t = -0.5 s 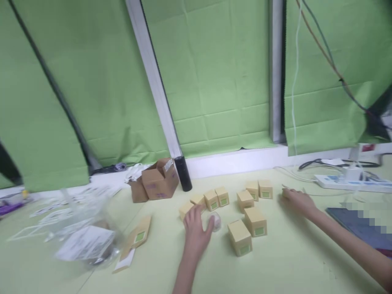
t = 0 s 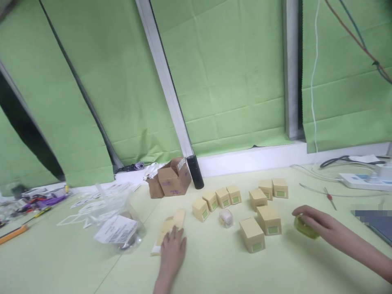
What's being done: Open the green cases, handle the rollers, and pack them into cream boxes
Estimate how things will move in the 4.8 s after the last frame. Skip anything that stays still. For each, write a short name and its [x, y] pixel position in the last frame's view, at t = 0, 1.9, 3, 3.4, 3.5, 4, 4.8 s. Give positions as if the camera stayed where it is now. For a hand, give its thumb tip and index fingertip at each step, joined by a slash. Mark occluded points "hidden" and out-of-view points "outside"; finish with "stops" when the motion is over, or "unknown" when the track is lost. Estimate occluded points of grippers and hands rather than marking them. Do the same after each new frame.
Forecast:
green case lid: hidden [280, 253] [273, 217] [277, 224] [279, 226] [283, 233] [273, 220]
cream box with green label: [170, 229] [206, 237] stops
left hand: [184, 240]/[181, 231] [269, 284]/[256, 249] [273, 219]/[269, 210] [282, 230]/[278, 221] [283, 231]/[281, 224] [284, 234]/[276, 235] [266, 220]/[272, 217]

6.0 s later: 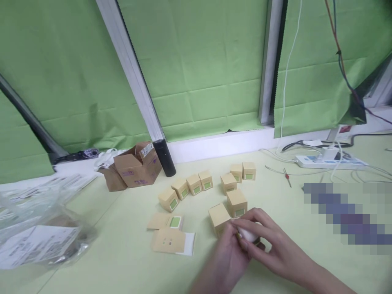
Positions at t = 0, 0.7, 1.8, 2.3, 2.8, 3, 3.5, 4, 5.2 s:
green case lid: [244, 242] [248, 246] hidden [246, 246] [238, 226] [238, 231] [244, 234] [247, 240] [241, 279]
white roller: [247, 234] [252, 240] [256, 250] [256, 245] [245, 232] [245, 239] [245, 244] [249, 250] hidden
left hand: [241, 221]/[254, 219] [240, 221]/[255, 223] [255, 258]/[257, 222] [248, 247]/[261, 229] [253, 234]/[242, 220] [262, 246]/[246, 227] [262, 256]/[251, 234] [229, 231]/[239, 225] outside/[229, 263]
right hand: [246, 239]/[230, 223] [250, 247]/[232, 230] [260, 256]/[235, 244] [254, 258]/[235, 236] [261, 236]/[249, 229] [261, 241]/[254, 241] [265, 253]/[255, 254] [256, 261]/[248, 235] outside/[225, 287]

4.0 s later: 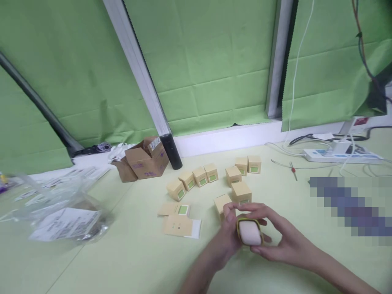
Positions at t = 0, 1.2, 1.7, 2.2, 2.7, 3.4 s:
green case lid: [248, 225] [242, 258] [244, 258] [251, 239] [269, 211] [267, 217]
white roller: [250, 233] hidden hidden [253, 257] [270, 223] [268, 231]
clear plastic case: hidden hidden hidden [252, 258] [274, 226] [268, 234]
cream box with green label: [179, 220] [179, 220] [187, 238] [208, 230] [236, 205] [229, 188]
left hand: [232, 215]/[241, 212] [246, 284]/[232, 246] [191, 256]/[179, 217] [197, 242]/[199, 213] [224, 214]/[230, 192] [231, 198]/[215, 173]
right hand: [256, 243]/[250, 220] [251, 274]/[228, 264] [247, 274]/[230, 249] [254, 245]/[237, 230] [274, 206]/[258, 205] [277, 218]/[254, 208]

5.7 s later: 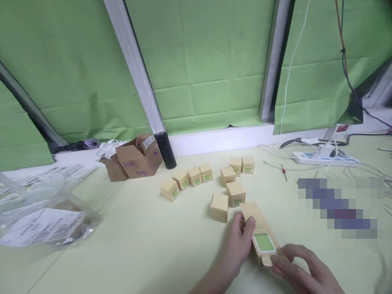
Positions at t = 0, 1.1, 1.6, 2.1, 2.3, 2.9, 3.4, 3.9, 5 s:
cream box with green label: [260, 234] [279, 242] [258, 254] [186, 212] [198, 205] [196, 203] [200, 206] [172, 207] [187, 187]
cream box with green label: [219, 207] [219, 207] [219, 207] [214, 209] [214, 205] [213, 199] [213, 202] [184, 200] [197, 188]
cream box with green label: [236, 166] [236, 166] [236, 166] [236, 166] [236, 166] [228, 163] [223, 165] stops
cream box with green label: [248, 165] [248, 165] [248, 165] [248, 165] [248, 165] [248, 165] [248, 165] [248, 165] [234, 169]
cream box with green label: [170, 189] [170, 189] [170, 189] [170, 189] [170, 189] [173, 185] [200, 171] stops
cream box with green label: [182, 180] [182, 180] [182, 180] [182, 180] [182, 180] [184, 180] [212, 166] stops
left hand: [255, 218]/[255, 220] [290, 270]/[266, 228] [263, 278]/[253, 242] [187, 214]/[185, 203] [202, 218]/[191, 196] [194, 172]/[191, 169] [217, 205]/[211, 182] [184, 205]/[184, 189] [198, 195]/[184, 172]
right hand: [277, 268]/[274, 261] [280, 226]/[276, 227] [259, 211]/[251, 202] [207, 206]/[213, 197] [210, 190]/[212, 188] [226, 162]/[224, 161] [225, 179]/[223, 178] [242, 179]/[231, 179] [238, 171]/[231, 164]

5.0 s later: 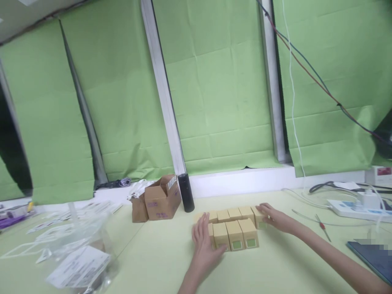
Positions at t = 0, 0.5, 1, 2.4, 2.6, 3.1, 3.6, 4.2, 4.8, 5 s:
green case lid: hidden hidden hidden hidden hidden hidden hidden [263, 259] [271, 271] [274, 275]
cream box with green label: [209, 235] [205, 238] hidden [222, 239] [235, 252] [255, 274] [254, 269] [262, 278] [237, 244] [221, 237]
cream box with green label: [221, 237] [240, 223] stops
cream box with green label: [249, 234] [247, 235] [265, 228] stops
cream box with green label: [260, 216] [259, 231] [283, 237] [280, 229] stops
left hand: [222, 246]/[206, 216] [217, 247]/[198, 215] unknown
right hand: [266, 220]/[256, 210] [252, 246]/[242, 208] [267, 232]/[263, 204] [267, 278]/[261, 281] [269, 286]/[253, 251] [271, 288]/[275, 285] [280, 263]/[275, 264] [276, 271]/[271, 269] [260, 267]/[241, 258] [238, 249]/[225, 244]

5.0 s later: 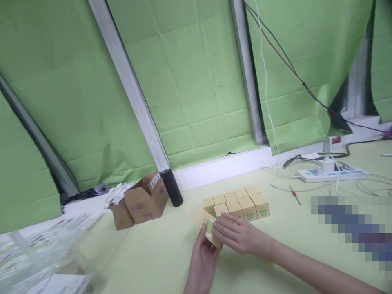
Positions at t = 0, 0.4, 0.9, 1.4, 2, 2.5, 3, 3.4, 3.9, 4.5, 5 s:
green case lid: [258, 251] [264, 258] [264, 258] [264, 258] [264, 258] [264, 258] [264, 258] [264, 258] hidden hidden hidden
cream box with green label: [208, 227] [184, 233] [178, 243] stops
cream box with green label: [221, 210] [218, 209] [221, 233] [231, 248] [239, 252] [208, 233] [191, 246] [177, 257] [177, 257] [177, 257] hidden
cream box with green label: [209, 205] [209, 205] [209, 205] [209, 205] [209, 205] [209, 205] [209, 208] [206, 216] [232, 250] [185, 219] [182, 227]
green-lidded roller case: hidden hidden hidden hidden hidden hidden hidden hidden [223, 238] [227, 251] [230, 270]
left hand: [208, 226]/[213, 223] [188, 226]/[181, 227] [227, 253]/[211, 217] [226, 259]/[229, 234] [220, 256]/[231, 246] [210, 226]/[207, 222] unknown
right hand: [225, 235]/[212, 234] [213, 221]/[209, 216] [228, 240]/[220, 224] [241, 244]/[228, 235] [240, 241]/[239, 244] [240, 241]/[225, 236] [199, 215]/[194, 208] [207, 217]/[205, 208] [229, 242]/[226, 243] [233, 241]/[232, 252] [200, 234]/[192, 236]

